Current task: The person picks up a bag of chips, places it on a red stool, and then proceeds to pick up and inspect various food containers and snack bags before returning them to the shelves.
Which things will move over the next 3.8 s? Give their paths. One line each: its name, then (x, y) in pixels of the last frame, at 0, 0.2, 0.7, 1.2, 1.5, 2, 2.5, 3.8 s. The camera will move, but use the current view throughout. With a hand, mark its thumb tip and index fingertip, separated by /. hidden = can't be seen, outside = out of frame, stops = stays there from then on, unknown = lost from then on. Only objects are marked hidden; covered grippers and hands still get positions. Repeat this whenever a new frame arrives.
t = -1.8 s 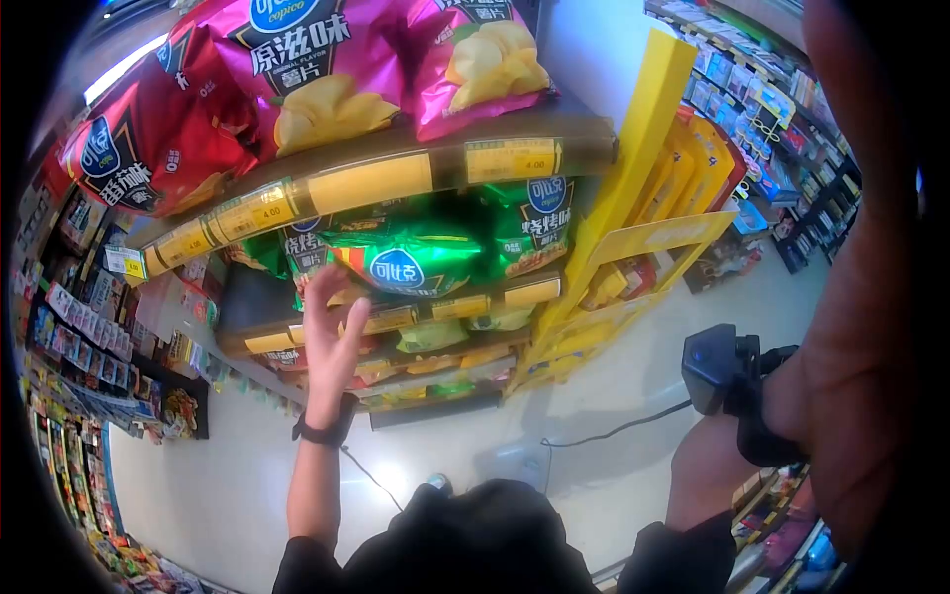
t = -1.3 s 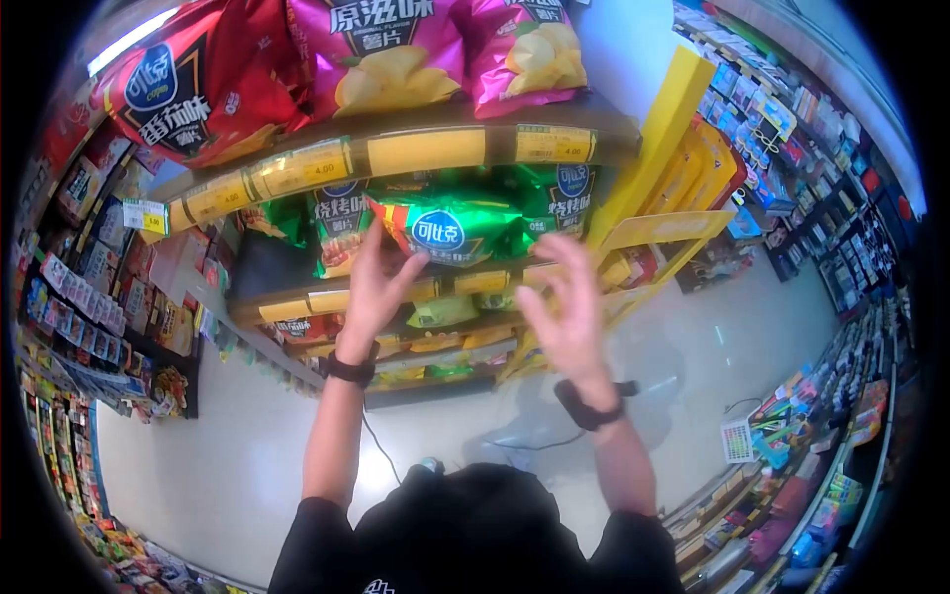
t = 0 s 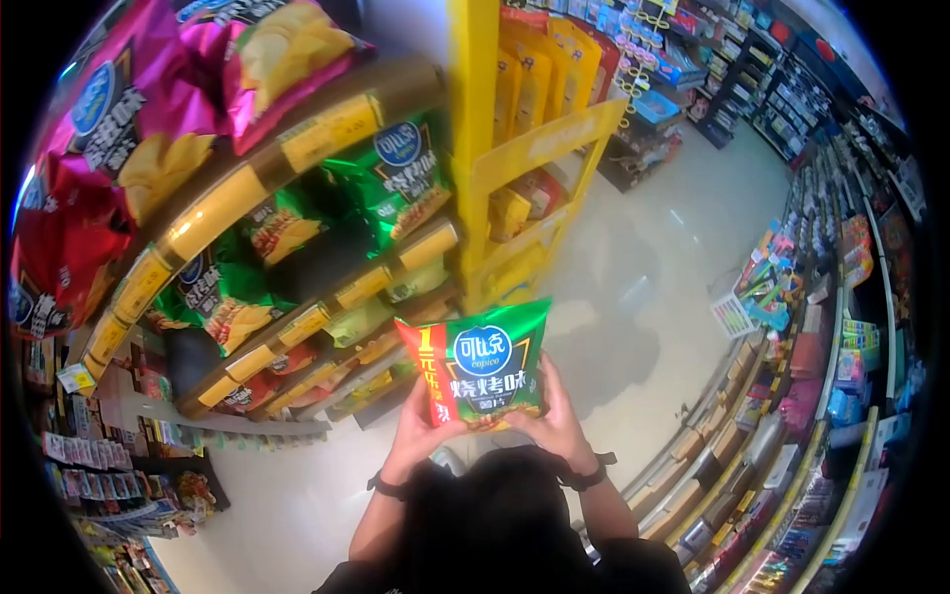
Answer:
green barbecue chip bag with red stripe: (481, 371) (505, 371) (610, 315) (674, 277) (674, 238) (663, 173) (631, 137) (526, 46)
left hand: (469, 426)/(444, 367) (490, 417)/(475, 373) (595, 351)/(575, 317) (673, 311)/(654, 282) (677, 263)/(661, 250) (670, 188)/(648, 176) (642, 154)/(623, 151) (541, 55)/(529, 57)
right hand: (504, 419)/(532, 348) (527, 411)/(557, 349) (619, 363)/(617, 314) (675, 313)/(669, 288) (684, 271)/(676, 251) (673, 200)/(664, 185) (651, 150)/(639, 140) (550, 55)/(542, 50)

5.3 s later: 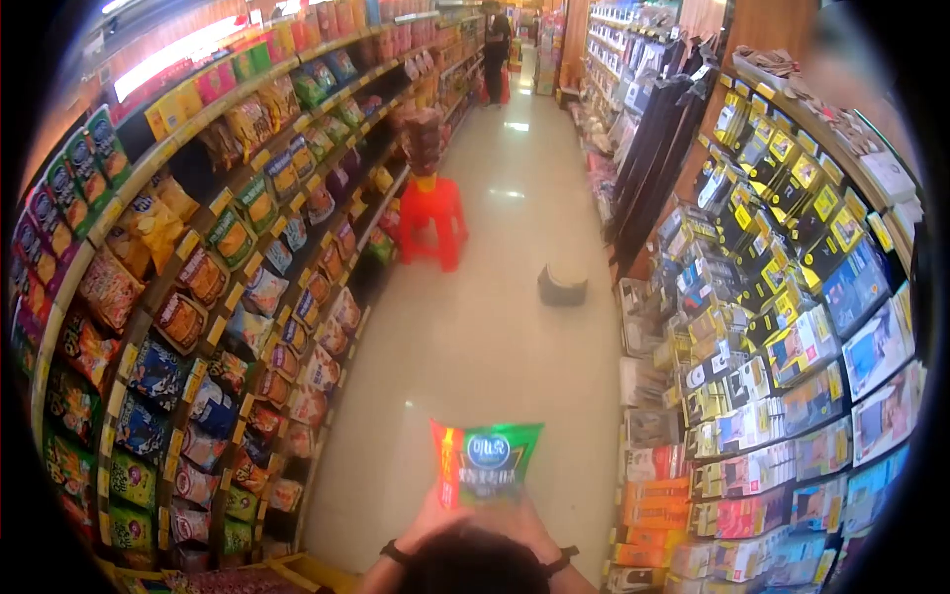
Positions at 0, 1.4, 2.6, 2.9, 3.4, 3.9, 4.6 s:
green barbecue chip bag with red stripe: (485, 468) (425, 211) (440, 124) (435, 115) (424, 99) (420, 105) (417, 103)
left hand: (477, 508)/(469, 475) (422, 228)/(417, 226) (436, 130)/(432, 132) (433, 121)/(424, 122) (426, 104)/(419, 109) (421, 109)/(411, 114) (418, 108)/(407, 112)
right hand: (478, 508)/(493, 473) (427, 222)/(434, 225) (449, 129)/(454, 130) (447, 116)/(450, 117) (439, 98)/(439, 98) (437, 102)/(438, 103) (433, 102)/(436, 102)

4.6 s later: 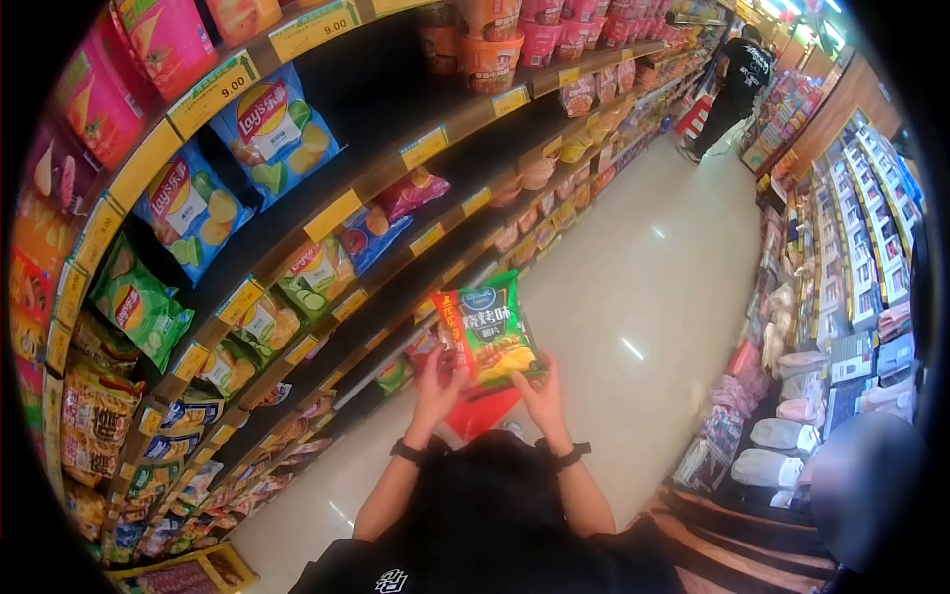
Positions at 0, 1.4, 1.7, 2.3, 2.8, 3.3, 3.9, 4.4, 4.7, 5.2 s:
green barbecue chip bag with red stripe: (484, 331) (512, 346) (542, 388) (452, 498) outside outside outside outside outside hidden
left hand: (465, 370)/(446, 344) (491, 391)/(479, 372) (517, 440)/(497, 418) (459, 541)/(423, 508) outside outside unknown
right hand: (516, 374)/(537, 349) (532, 394)/(540, 365) (548, 439)/(545, 413) (486, 533)/(477, 508) outside/(370, 589) outside outside outside outside unknown

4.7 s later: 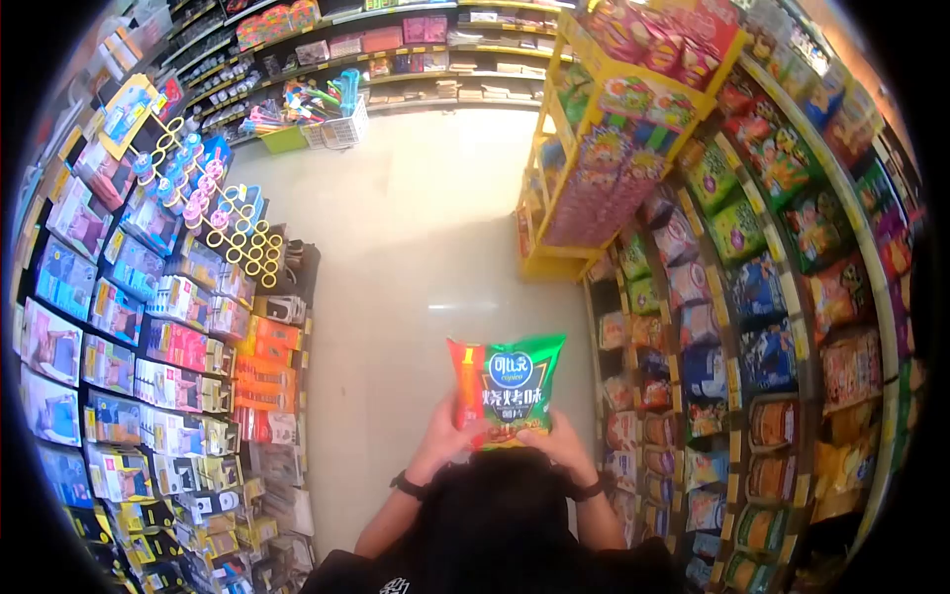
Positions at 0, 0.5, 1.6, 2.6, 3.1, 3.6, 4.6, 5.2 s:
green barbecue chip bag with red stripe: (505, 389) (415, 265) (394, 90) (454, 34) (489, 29) (518, 20) (620, 46) (667, 57)
left hand: (489, 422)/(478, 390) (404, 294)/(396, 281) (383, 93)/(384, 90) (443, 38)/(447, 40) (477, 28)/(484, 35) (507, 18)/(513, 25) (615, 44)/(614, 48) (659, 54)/(669, 66)
right hand: (517, 435)/(526, 404) (428, 294)/(437, 278) (410, 105)/(423, 108) (467, 42)/(467, 47) (499, 36)/(498, 40) (523, 26)/(521, 29) (613, 54)/(612, 55) (656, 52)/(662, 64)

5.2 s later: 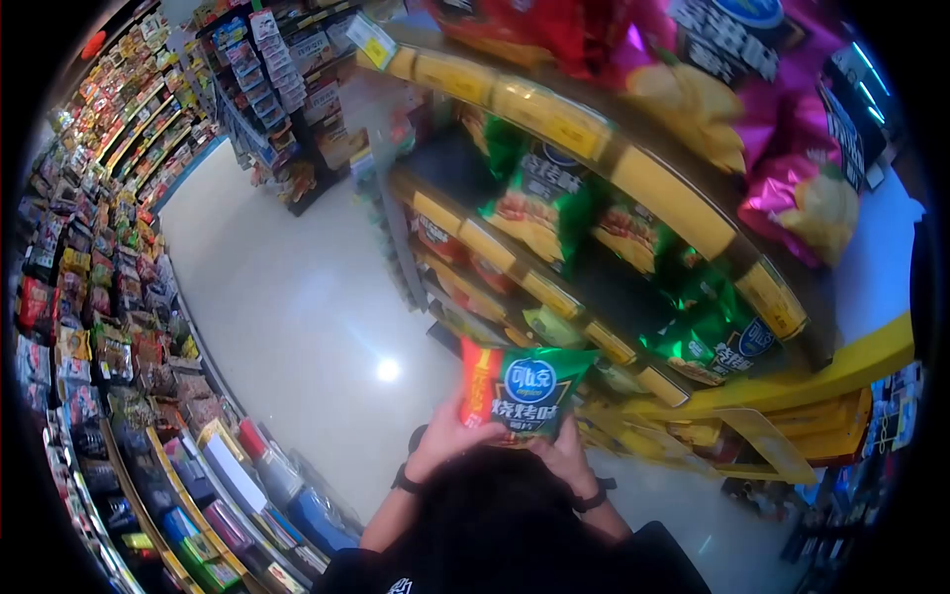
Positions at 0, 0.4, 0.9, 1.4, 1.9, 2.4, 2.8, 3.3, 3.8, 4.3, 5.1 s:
green barbecue chip bag with red stripe: (521, 395) (565, 327) (649, 298) (645, 259) (630, 256) (633, 260) (633, 260) hidden hidden hidden hidden
left hand: (506, 429)/(492, 386) (526, 362)/(524, 298) (574, 335)/(578, 265) (575, 330)/(574, 256) (576, 319)/(571, 250) (537, 423)/(547, 397) (592, 508)/(600, 498) (673, 578)/(678, 574) (731, 549)/(732, 547) (774, 481)/(773, 477) (814, 404)/(811, 401)
right hand: (532, 435)/(550, 391) (547, 372)/(598, 340) (626, 331)/(675, 321) (638, 287)/(679, 282) (636, 294)/(661, 288) (599, 428)/(604, 418) (612, 526)/(617, 521) outside/(676, 591) (720, 578)/(723, 574) (775, 503)/(773, 500) (817, 417)/(815, 414)

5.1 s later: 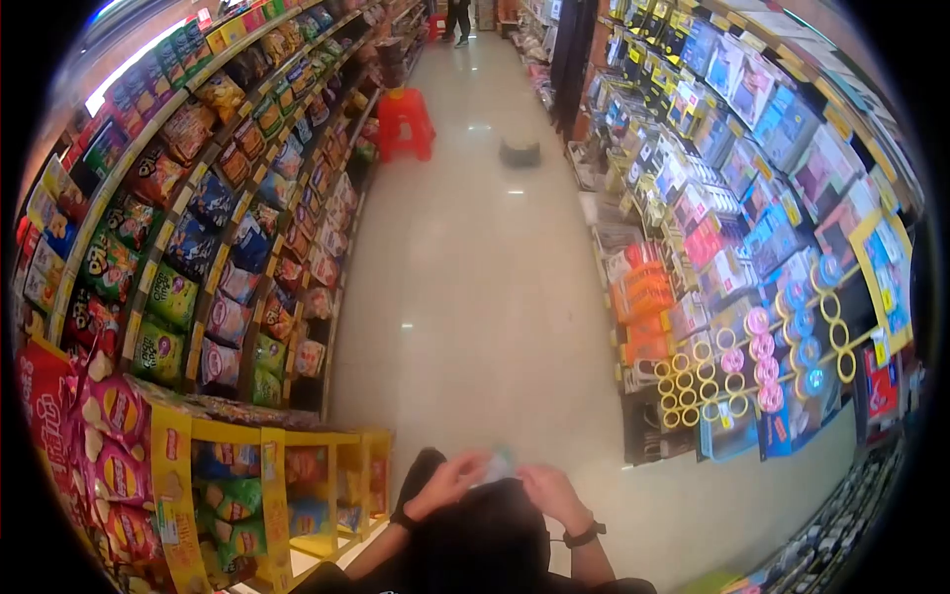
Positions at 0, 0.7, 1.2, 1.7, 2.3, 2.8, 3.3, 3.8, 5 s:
left hand: (482, 472)/(483, 460) (438, 287)/(443, 282) (423, 219)/(427, 219) (434, 152)/(437, 155) (431, 110)/(434, 112) (418, 87)/(419, 89) (444, 60)/(444, 64) (454, 53)/(454, 56) (389, 41)/(382, 43)
right hand: (525, 478)/(519, 473) (450, 298)/(444, 296) (429, 228)/(427, 231) (453, 154)/(451, 157) (446, 114)/(445, 116) (440, 85)/(438, 87) (459, 67)/(458, 69) (468, 58)/(466, 58) (410, 33)/(405, 33)

